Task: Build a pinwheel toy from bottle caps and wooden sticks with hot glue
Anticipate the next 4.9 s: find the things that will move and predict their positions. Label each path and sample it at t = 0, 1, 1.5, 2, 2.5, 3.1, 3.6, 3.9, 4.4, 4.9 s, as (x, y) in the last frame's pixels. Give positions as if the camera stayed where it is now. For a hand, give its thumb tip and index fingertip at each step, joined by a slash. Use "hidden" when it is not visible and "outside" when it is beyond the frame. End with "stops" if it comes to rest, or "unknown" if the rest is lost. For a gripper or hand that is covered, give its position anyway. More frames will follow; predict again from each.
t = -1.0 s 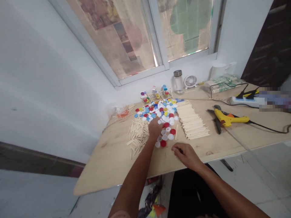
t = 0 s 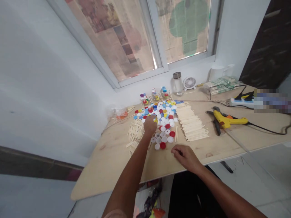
amber bottle cap: hidden hidden (166, 148) (168, 151) (170, 155) stops
left hand: (154, 123)/(155, 117) (152, 121)/(155, 121) (162, 152)/(165, 152) (168, 157)/(165, 146) (162, 155)/(163, 146) (156, 144)/(158, 142) (156, 144)/(159, 141) (161, 144)/(167, 140) (167, 141)/(170, 139) (165, 140)/(167, 141)

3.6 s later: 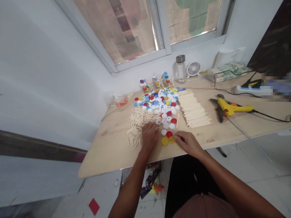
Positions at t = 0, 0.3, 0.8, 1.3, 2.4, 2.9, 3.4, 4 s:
left hand: (157, 130)/(160, 127) (162, 130)/(168, 127) (168, 127)/(171, 126) (166, 127)/(168, 128) (170, 114)/(169, 114) (169, 113)/(169, 113) (169, 113)/(168, 113) (169, 112)/(169, 111)

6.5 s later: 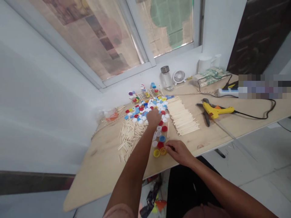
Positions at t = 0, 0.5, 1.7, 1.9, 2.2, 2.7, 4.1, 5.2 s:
orange bottle cap: hidden hidden hidden hidden hidden hidden (163, 138) (167, 144)
red bottle cap: hidden hidden hidden hidden hidden hidden (159, 144) (148, 142)
left hand: (160, 114)/(158, 113) (158, 115)/(157, 115) (162, 115)/(161, 114) (163, 113)/(162, 110) (163, 113)/(162, 109) (164, 113)/(162, 111) (162, 144)/(164, 132) (149, 145)/(146, 136)
right hand: (165, 147)/(166, 153) (166, 147)/(166, 153) (165, 148)/(165, 153) (165, 148)/(166, 153) (165, 147)/(166, 153) (165, 148)/(166, 153) (169, 141)/(168, 134) (168, 147)/(165, 141)

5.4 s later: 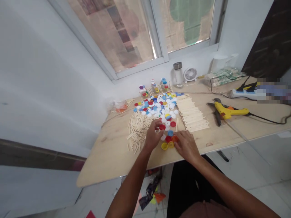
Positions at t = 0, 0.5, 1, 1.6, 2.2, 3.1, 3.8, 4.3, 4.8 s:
red bottle cap: (162, 127) (168, 122) (169, 118) (169, 118) hidden hidden hidden hidden hidden
amber bottle cap: hidden hidden hidden (159, 124) (166, 134) (159, 142) stops
left hand: (163, 131)/(161, 121) (170, 123)/(171, 116) (164, 105)/(166, 105) (158, 126)/(159, 126) (166, 140)/(168, 141) (155, 136)/(157, 134) (169, 118)/(170, 117) (166, 116)/(169, 114) (163, 114)/(166, 111)

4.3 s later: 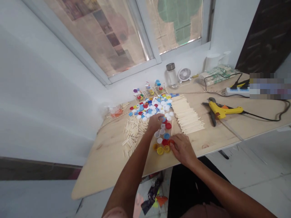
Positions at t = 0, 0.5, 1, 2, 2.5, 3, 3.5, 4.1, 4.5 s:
left hand: (161, 119)/(164, 116) (159, 117)/(161, 113) (153, 118)/(157, 115) (159, 111)/(160, 105) (148, 108)/(150, 106) (142, 104)/(144, 102) (141, 103)/(142, 102) (146, 104)/(146, 102) (146, 106)/(148, 103)

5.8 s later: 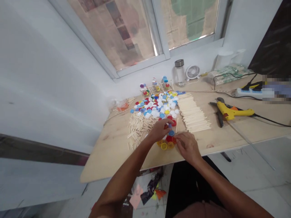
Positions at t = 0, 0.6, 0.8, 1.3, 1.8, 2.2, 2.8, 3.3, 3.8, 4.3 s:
amber bottle cap: (170, 145) (170, 145) (170, 145) (171, 145) (170, 140) (169, 136) (167, 130) stops
orange bottle cap: (175, 140) (175, 140) (175, 141) (175, 140) (174, 133) (173, 126) stops
translucent blue bottle cap: (170, 126) (171, 131) (172, 132) (172, 133) (171, 127) (170, 121) (170, 122) hidden hidden hidden
left hand: (169, 130)/(173, 125) (170, 135)/(175, 127) (167, 133)/(171, 126) (173, 150)/(169, 135) (175, 137)/(176, 129) (173, 130)/(175, 122) (167, 116)/(169, 115) (174, 111)/(174, 111) (173, 112)/(173, 110) (169, 119)/(169, 121)
right hand: (177, 140)/(174, 139) (177, 140)/(173, 140) (177, 140)/(174, 140) (178, 139)/(175, 136) (179, 140)/(176, 136) (179, 140)/(176, 136) (179, 140)/(175, 137) (179, 141)/(175, 137) (179, 140)/(175, 138) (180, 139)/(176, 133)

